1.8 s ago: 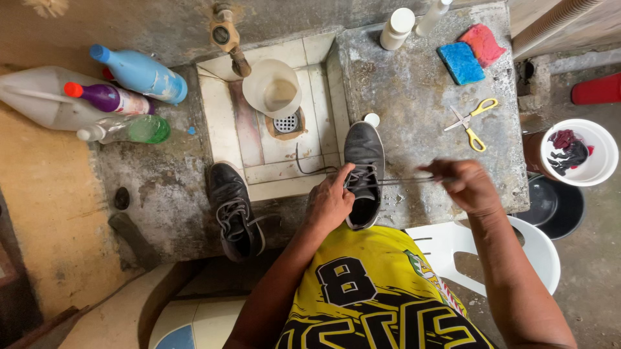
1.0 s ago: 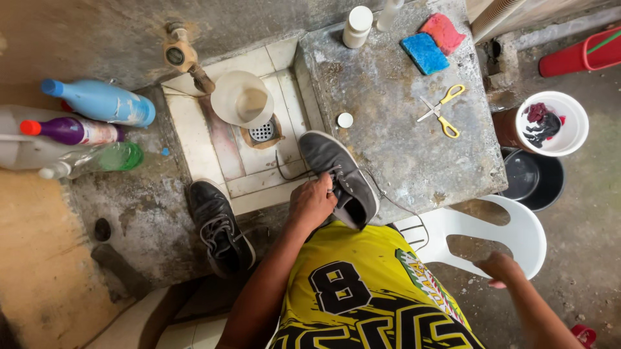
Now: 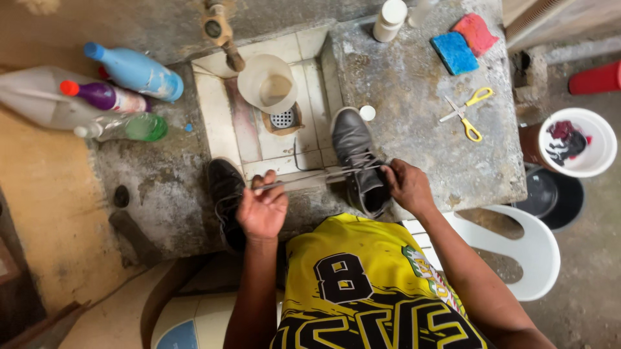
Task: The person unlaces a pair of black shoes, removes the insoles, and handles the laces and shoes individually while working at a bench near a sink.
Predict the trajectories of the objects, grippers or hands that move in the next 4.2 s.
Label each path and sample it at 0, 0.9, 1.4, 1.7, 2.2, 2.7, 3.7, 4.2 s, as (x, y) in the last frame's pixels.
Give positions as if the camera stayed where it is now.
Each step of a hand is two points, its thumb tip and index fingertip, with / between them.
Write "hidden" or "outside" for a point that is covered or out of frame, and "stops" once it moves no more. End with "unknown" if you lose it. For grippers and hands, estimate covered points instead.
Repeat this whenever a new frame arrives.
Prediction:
black shoe with white sole: (360, 161) (366, 167) (355, 176) (354, 172) (351, 173) (349, 172) (345, 175) (350, 182)
gray shoelace: (325, 174) (362, 169) (350, 174) (350, 171) (349, 174) (343, 175) (340, 186) (356, 180)
left hand: (246, 190)/(257, 190) (351, 169)/(343, 169) (340, 178)/(338, 181) (350, 180)/(342, 181) (344, 182)/(342, 186) (349, 191)/(343, 194) (331, 190)/(333, 197) (350, 199)/(335, 193)
right hand: (383, 168)/(393, 175) (383, 179)/(392, 181) (373, 188)/(376, 179) (369, 204)/(364, 187) (368, 193)/(361, 179) (355, 191)/(356, 177) (354, 190)/(351, 182) (380, 164)/(379, 162)

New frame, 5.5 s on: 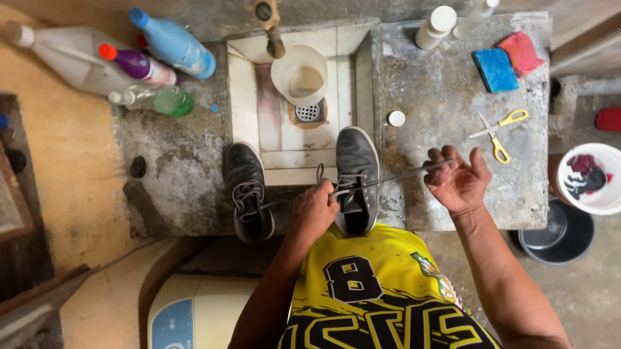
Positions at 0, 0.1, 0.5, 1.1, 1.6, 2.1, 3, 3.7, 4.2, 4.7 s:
black shoe with white sole: (357, 180) (356, 179) (365, 176) (348, 182) (339, 178) (347, 181) (388, 191) (387, 191) (377, 189) (367, 200)
gray shoelace: (378, 181) (372, 184) (386, 167) (372, 171) (416, 150) (416, 150) (264, 202) (353, 175) (360, 180) (323, 172)
left hand: (333, 199)/(328, 192) (334, 197)/(329, 191) (348, 196)/(350, 174) (337, 198)/(337, 178) (339, 191)/(334, 190) (329, 179)/(322, 167) (43, 210)/(73, 234) (388, 188)/(376, 179) (354, 170)/(354, 164) (292, 142)/(295, 140)
right hand: (462, 157)/(446, 169) (432, 172)/(422, 179) (416, 167)/(422, 153) (411, 156)/(407, 151) (354, 196)/(346, 181) (360, 195)/(367, 182) (417, 190)/(421, 185) (399, 186)/(404, 181) (395, 187)/(399, 183) (388, 202)/(389, 197)

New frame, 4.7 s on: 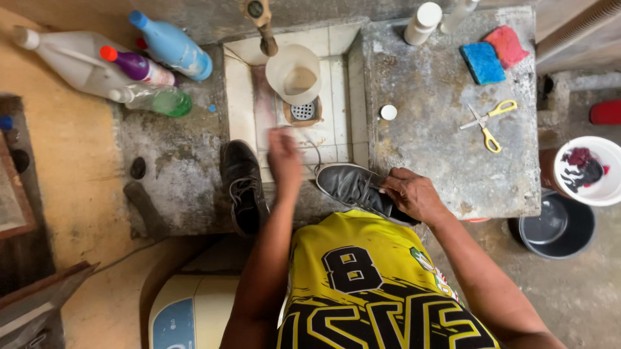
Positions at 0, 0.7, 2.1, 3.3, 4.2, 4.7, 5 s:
black shoe with white sole: (364, 192) (360, 182) (423, 174) stops
black shoe with white sole: (244, 187) (244, 187) (244, 187) (290, 196) (314, 184) (307, 182) (302, 182)
gray shoelace: (318, 165) (343, 178) (369, 179) (423, 87) stops
gray shoelace: (243, 190) (243, 190) (243, 190) (297, 194) (313, 174) (311, 180) (306, 168)
left hand: (287, 136)/(290, 134) (348, 194)/(338, 179) (341, 180)/(336, 172) (298, 212)/(285, 212) (315, 191)/(302, 174) (300, 174)/(289, 164) (186, 121)/(163, 130)
right hand: (383, 192)/(385, 186) (380, 174)/(383, 170) (378, 189)/(377, 192) (324, 206)/(315, 188) (338, 181)/(339, 173) (336, 183)/(339, 177) (335, 179)/(336, 170)

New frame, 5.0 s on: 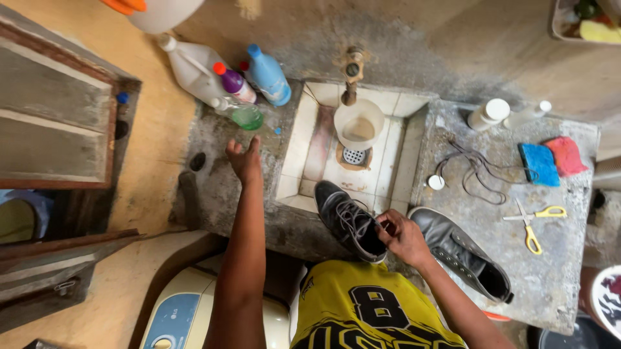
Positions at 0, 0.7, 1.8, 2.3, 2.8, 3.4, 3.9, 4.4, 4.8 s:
black shoe with white sole: (350, 221) (341, 203) (343, 195) (353, 207) (351, 210) (353, 206) (350, 209) (350, 213) (349, 206)
gray shoelace: (351, 217) (351, 217) (358, 192) (358, 196) (355, 202) (353, 208) (353, 210) (341, 208) (346, 206)
clear bottle of green liquid: (241, 113) (229, 102) (205, 112) stops
left hand: (259, 134)/(236, 136) (256, 106)/(220, 108) (366, 217)/(360, 207) (360, 214)/(360, 201) (357, 204)/(359, 207) (352, 212)/(346, 215) (363, 224)/(358, 219) (329, 191)/(332, 180) (349, 231)/(326, 198)
right hand: (378, 228)/(381, 220) (374, 216)/(377, 212) (372, 214)/(375, 209) (374, 214)/(379, 211) (374, 218)/(376, 212) (371, 226)/(373, 216) (374, 224)/(372, 221) (363, 231)/(373, 219) (363, 234)/(357, 212)

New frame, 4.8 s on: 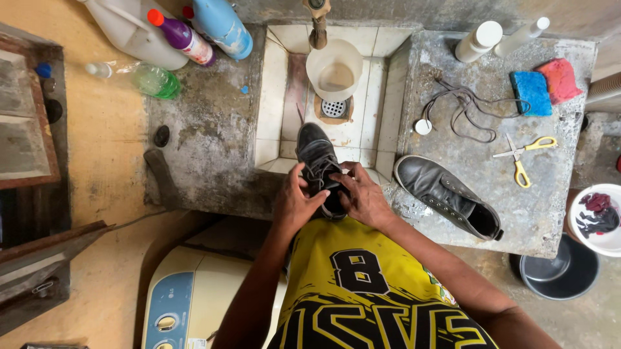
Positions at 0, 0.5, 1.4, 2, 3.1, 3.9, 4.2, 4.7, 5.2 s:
black shoe with white sole: (321, 170) (323, 171) (322, 170) (327, 170) (348, 177) (363, 146) (358, 153) (353, 151) (340, 155)
gray shoelace: (323, 168) (325, 172) (325, 169) (315, 167) (332, 179) (333, 149) (340, 162) (335, 154) (320, 154)
left hand: (327, 194)/(300, 163) (321, 195)/(297, 167) (318, 187)/(317, 185) (259, 165)/(233, 153) (316, 190)/(305, 194) (307, 168)/(302, 134) (330, 176)/(327, 158) (329, 176)/(321, 172) (307, 174)/(310, 178)
right hand: (342, 196)/(333, 173) (340, 166)/(338, 169) (348, 193)/(353, 185) (351, 193)/(357, 187) (375, 187)/(367, 174) (396, 164)/(369, 165) (390, 171)/(363, 172) (381, 173)/(363, 166) (375, 173)/(355, 171)

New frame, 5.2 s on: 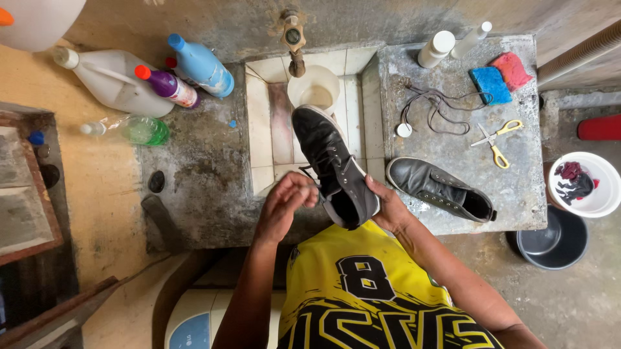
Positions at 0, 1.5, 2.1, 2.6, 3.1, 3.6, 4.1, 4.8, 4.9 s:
black shoe with white sole: (334, 166) (339, 160) (338, 174) (335, 171) (340, 170) (349, 163) (343, 156) (356, 161) (355, 162)
gray shoelace: (316, 169) (332, 156) (343, 181) (329, 176) (340, 164) (347, 157) (418, 210) (358, 163) (358, 164)
left hand: (307, 190)/(310, 193) (309, 166)/(304, 141) (292, 193)/(307, 184) (321, 188)/(316, 182) (343, 193)/(337, 189) (345, 165)/(338, 164) (468, 286)/(457, 276) (347, 183)/(342, 169) (353, 190)/(344, 182)
right hand: (370, 177)/(350, 179) (373, 168)/(349, 178) (375, 174)/(356, 183) (370, 176)/(351, 174) (372, 181)/(349, 187) (380, 176)/(362, 170) (372, 164)/(350, 170) (395, 168)/(371, 174) (397, 170)/(370, 178)

